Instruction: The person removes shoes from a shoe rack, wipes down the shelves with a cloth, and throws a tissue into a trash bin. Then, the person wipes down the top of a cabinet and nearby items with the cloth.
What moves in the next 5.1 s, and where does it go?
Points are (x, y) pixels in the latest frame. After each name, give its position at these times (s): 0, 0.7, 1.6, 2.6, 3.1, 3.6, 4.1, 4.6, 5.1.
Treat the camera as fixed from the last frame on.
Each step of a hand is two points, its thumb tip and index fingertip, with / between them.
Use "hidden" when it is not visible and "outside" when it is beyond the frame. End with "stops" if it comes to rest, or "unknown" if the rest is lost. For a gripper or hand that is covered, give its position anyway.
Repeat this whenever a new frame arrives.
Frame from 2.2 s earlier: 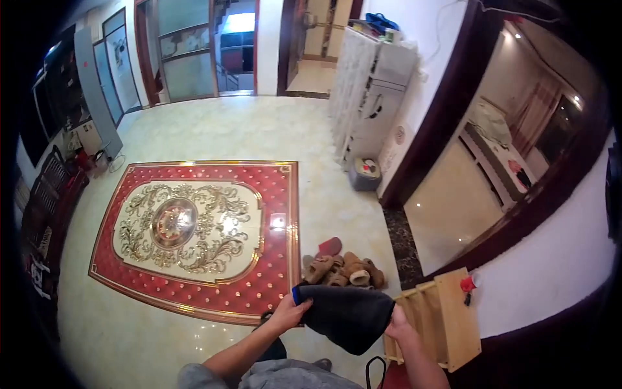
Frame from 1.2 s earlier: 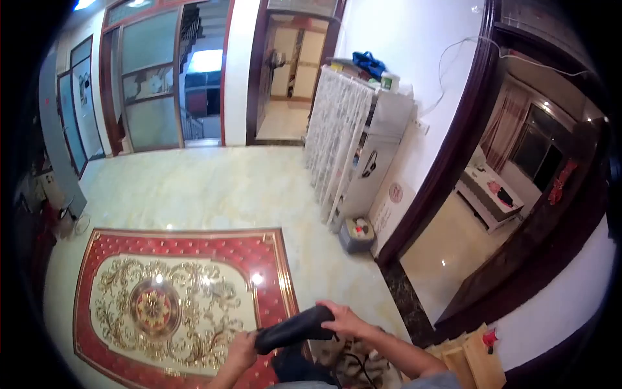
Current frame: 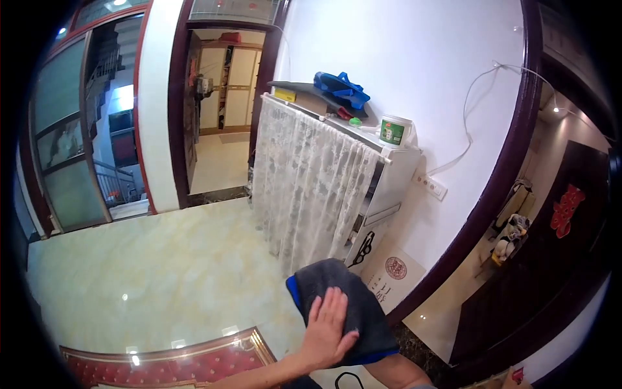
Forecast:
dark gray and blue cleaning cloth: (345, 311) (419, 204) (413, 179) (428, 193) (427, 190) (410, 159) (384, 148) stops
white plastic tub with green label: (395, 131) (395, 131) (371, 112) stops
white tissue: (413, 142) (413, 142) (413, 142) (402, 148) (404, 143) (412, 143) (409, 137) (406, 118) (421, 125)
left hand: (359, 334)/(345, 297) (371, 128)/(367, 122) (370, 107)/(367, 98) (404, 131)/(404, 131) (386, 136)/(386, 136) (390, 135)/(392, 133) (386, 120)/(386, 121) (376, 95)/(387, 100) (369, 103)/(371, 104)
right hand: (354, 286)/(348, 281) (420, 180)/(417, 178) (417, 153)/(415, 151) (433, 166)/(430, 164) (434, 165)/(430, 162) (402, 144)/(405, 147) (377, 140)/(384, 140) (412, 120)/(415, 123) (439, 125)/(442, 122)

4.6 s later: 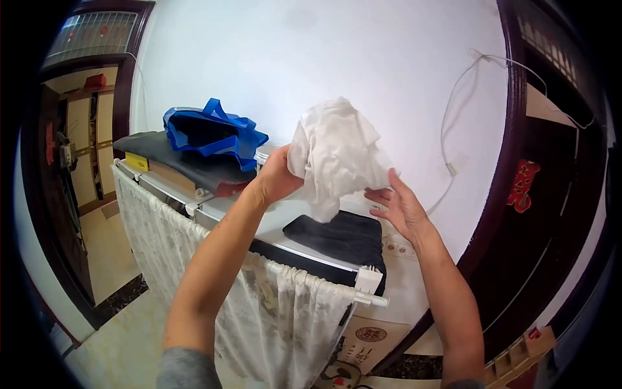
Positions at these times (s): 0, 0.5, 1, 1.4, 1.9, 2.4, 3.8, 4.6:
white tissue: (335, 156) (366, 162) (370, 191) (281, 269) (219, 328) outside hidden hidden
left hand: (297, 138)/(319, 143) (280, 158)/(285, 159) (343, 183)/(353, 179) (246, 261)/(247, 239) (207, 371)/(201, 356) unknown
right hand: (386, 179)/(380, 176) (443, 181)/(444, 172) (364, 234)/(351, 223) (299, 284)/(307, 220) (196, 364)/(191, 353) unknown

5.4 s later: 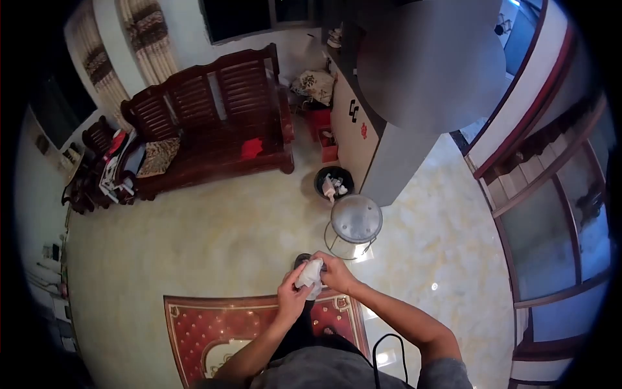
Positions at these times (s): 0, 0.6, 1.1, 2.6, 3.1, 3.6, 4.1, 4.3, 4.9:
white tissue: (310, 277) (311, 137) (323, 163) hidden hidden hidden hidden hidden hidden
left hand: (311, 284)/(304, 263) (313, 140)/(317, 125) (297, 218)/(296, 210) outside outside unknown
right hand: (318, 272)/(312, 260) (352, 193)/(352, 192) (372, 225)/(369, 227) unknown

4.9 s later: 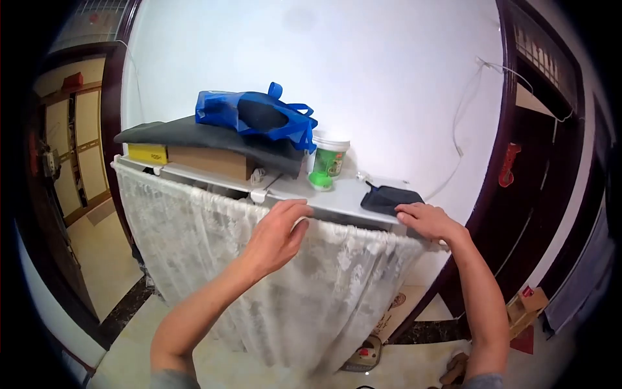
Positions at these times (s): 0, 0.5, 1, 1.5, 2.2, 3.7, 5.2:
dark gray and blue cleaning cloth: (392, 200) (397, 196) (400, 195) (393, 196) (393, 196) (393, 196) (354, 195)
white plastic tub with green label: (329, 156) (329, 156) (329, 156) (329, 156) (351, 145) (345, 133) (336, 151)
small green and white container: (320, 180) (320, 180) (320, 180) (330, 175) (348, 166) hidden hidden
small clear plastic piece: (362, 177) (367, 171) (377, 162) (363, 160) (333, 156) hidden hidden
left hand: (305, 223)/(310, 212) (360, 172)/(361, 168) (371, 162)/(375, 160) (335, 177)/(331, 166) (337, 172)/(328, 156) (341, 138)/(336, 129) (328, 149)/(328, 144)
right hand: (401, 216)/(400, 209) (405, 210)/(402, 208) (409, 194)/(408, 199) (373, 159)/(375, 158) (373, 165)/(375, 158) (396, 167)/(394, 147) (374, 217)/(357, 206)

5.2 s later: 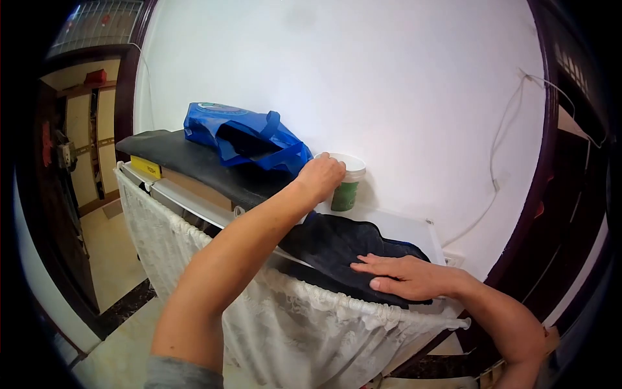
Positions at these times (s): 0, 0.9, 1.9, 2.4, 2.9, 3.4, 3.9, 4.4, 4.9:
dark gray and blue cleaning cloth: (352, 255) (445, 243) (349, 272) (294, 258) (320, 256) (311, 255) (332, 208) (362, 261) (380, 285)
white plastic tub with green label: (343, 183) (339, 183) (339, 183) (339, 183) (339, 183) (359, 188) (407, 208) (399, 197) (400, 198)
left hand: (332, 181)/(332, 174) (399, 248)/(397, 219) (394, 283)/(383, 268) (298, 250)/(301, 245) (333, 245)/(315, 240) (349, 264)/(333, 245) (336, 214)/(327, 205) (382, 262)/(375, 258) (406, 289)/(392, 282)
right hand: (374, 288)/(356, 267) (466, 188)/(449, 200) (388, 290)/(391, 280) (302, 261)/(306, 248) (354, 208)/(357, 191) (377, 185)/(380, 178) (427, 203)/(430, 196) (416, 197)/(417, 184) (490, 261)/(495, 232)

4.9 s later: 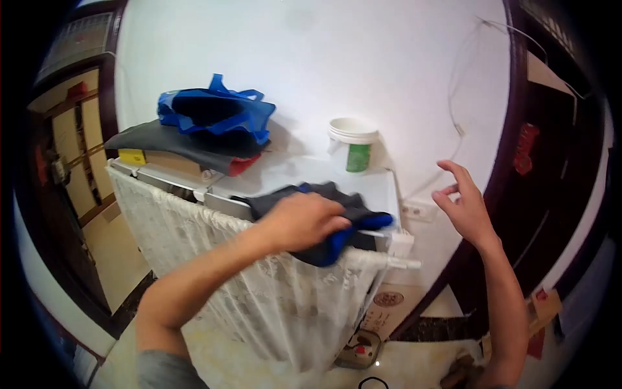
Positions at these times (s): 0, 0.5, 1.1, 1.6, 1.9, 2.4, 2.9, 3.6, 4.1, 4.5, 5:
dark gray and blue cleaning cloth: (316, 220) (211, 199) outside outside outside outside outside outside (286, 376) (226, 256) (221, 226)
blue tote bag: (216, 112) (216, 112) (216, 112) (216, 112) (216, 112) (216, 112) (216, 112) (216, 112) (216, 112) (214, 110) (214, 94)
white lace curtain: (248, 287) (248, 287) (240, 277) (239, 282) (245, 263) stops
left hand: (342, 223)/(332, 218) (185, 205)/(211, 191) (353, 269)/(350, 263) (387, 304)/(392, 282) (346, 373)/(351, 363) outside outside outside (179, 306)/(181, 296) (168, 113)/(165, 92) (150, 105)/(151, 96)
right hand: (439, 196)/(442, 165) (382, 336)/(392, 307) outside outside outside outside outside outside/(322, 386) (335, 362)/(296, 329) (268, 224)/(238, 193) (251, 187)/(232, 169)

